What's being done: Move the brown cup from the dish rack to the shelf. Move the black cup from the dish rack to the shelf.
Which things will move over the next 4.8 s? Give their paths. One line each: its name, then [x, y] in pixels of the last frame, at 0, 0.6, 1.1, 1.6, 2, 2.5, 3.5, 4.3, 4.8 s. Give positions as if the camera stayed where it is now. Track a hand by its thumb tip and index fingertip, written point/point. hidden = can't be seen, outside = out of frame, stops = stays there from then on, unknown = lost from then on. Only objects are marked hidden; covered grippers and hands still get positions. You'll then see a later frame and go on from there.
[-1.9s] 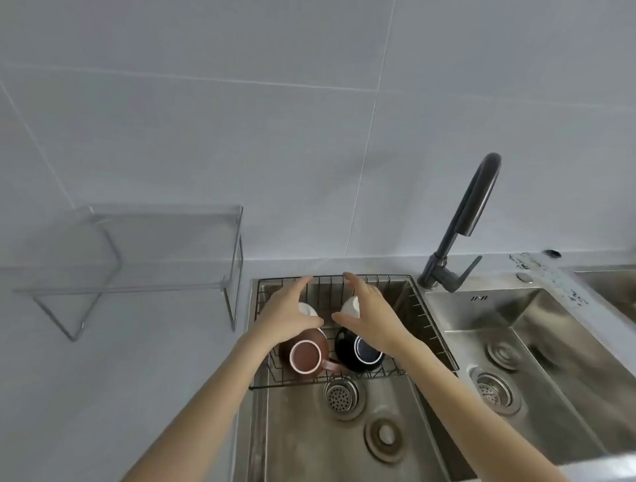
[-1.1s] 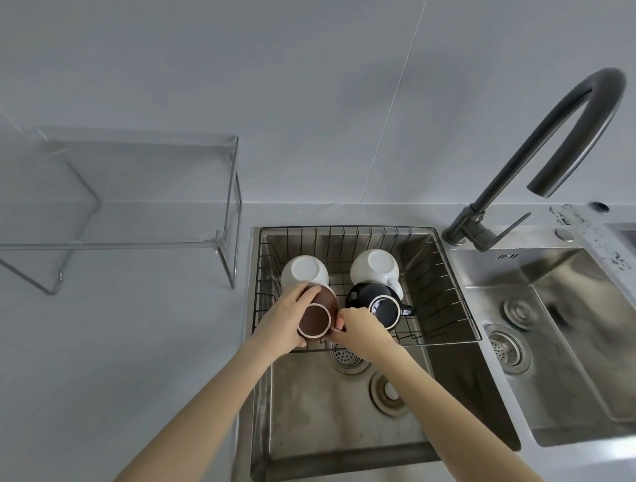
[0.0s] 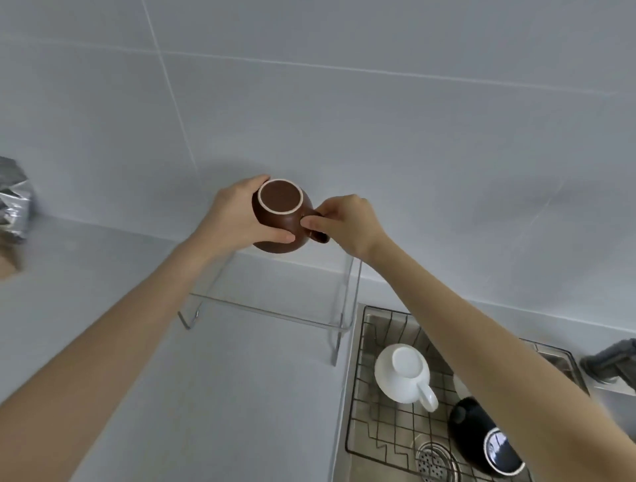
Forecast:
brown cup: [282, 214] [230, 219] stops
black cup: [486, 437] [486, 437] [486, 437] [486, 437] [482, 435] [477, 441] [219, 266] [216, 270] [191, 266]
left hand: [295, 240]/[284, 195] [240, 235]/[231, 196] [233, 231]/[220, 192] [447, 343]/[446, 288] [476, 453]/[489, 405] [487, 472]/[486, 399] [165, 287]/[198, 226] [161, 275]/[200, 237] [296, 292]/[306, 216]
right hand: [304, 218]/[315, 230] [247, 216]/[260, 224] [292, 221]/[284, 211] [488, 331]/[479, 321] [557, 470]/[541, 442] [525, 463]/[523, 450] [224, 259]/[226, 253] [213, 255]/[220, 252] [312, 280]/[325, 246]

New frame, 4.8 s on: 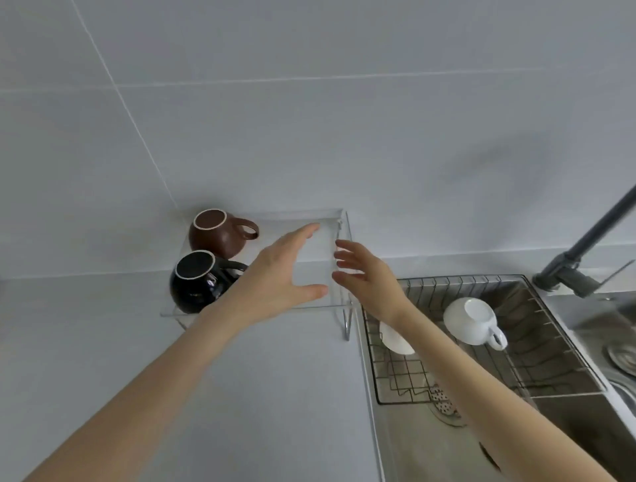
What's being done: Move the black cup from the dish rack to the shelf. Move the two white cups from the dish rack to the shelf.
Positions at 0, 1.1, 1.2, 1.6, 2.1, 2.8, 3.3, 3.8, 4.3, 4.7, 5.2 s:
white cup: [396, 340] [409, 336] [409, 337] [426, 293] [350, 224] [315, 235] stops
white cup: [470, 320] [470, 320] [470, 320] [470, 320] [470, 320] [470, 320] [470, 320] [480, 325] [474, 330] [475, 310] [383, 258]
left hand: [331, 288]/[321, 221] [423, 346]/[408, 307] [421, 346]/[408, 307] [443, 305]/[424, 266] [366, 233]/[355, 206] [325, 242]/[316, 225] [396, 244]/[386, 207] [494, 336]/[477, 297] [487, 342]/[469, 300] [495, 323]/[471, 278] [409, 280]/[370, 232]
right hand: [334, 275]/[335, 243] [433, 345]/[435, 342] [433, 345]/[435, 346] [453, 298]/[453, 295] [381, 223]/[381, 227] [337, 235]/[340, 237] [420, 242]/[411, 236] [516, 326]/[512, 315] [504, 335]/[502, 337] [511, 317]/[507, 313] [426, 258]/[419, 257]

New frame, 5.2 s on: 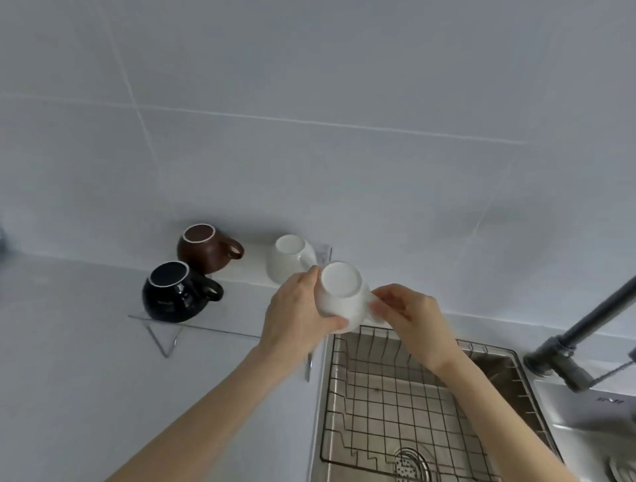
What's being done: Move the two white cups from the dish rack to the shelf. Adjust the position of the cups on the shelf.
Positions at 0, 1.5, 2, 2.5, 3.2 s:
white cup: [341, 295] [273, 307] stops
left hand: [351, 323]/[325, 267] [278, 252]/[272, 225] [291, 263]/[280, 247] [293, 265]/[282, 242] [188, 252]/[188, 227]
right hand: [373, 303]/[368, 301] [311, 265]/[315, 254] [316, 261]/[312, 258] [318, 260]/[312, 252] [235, 246]/[236, 236]

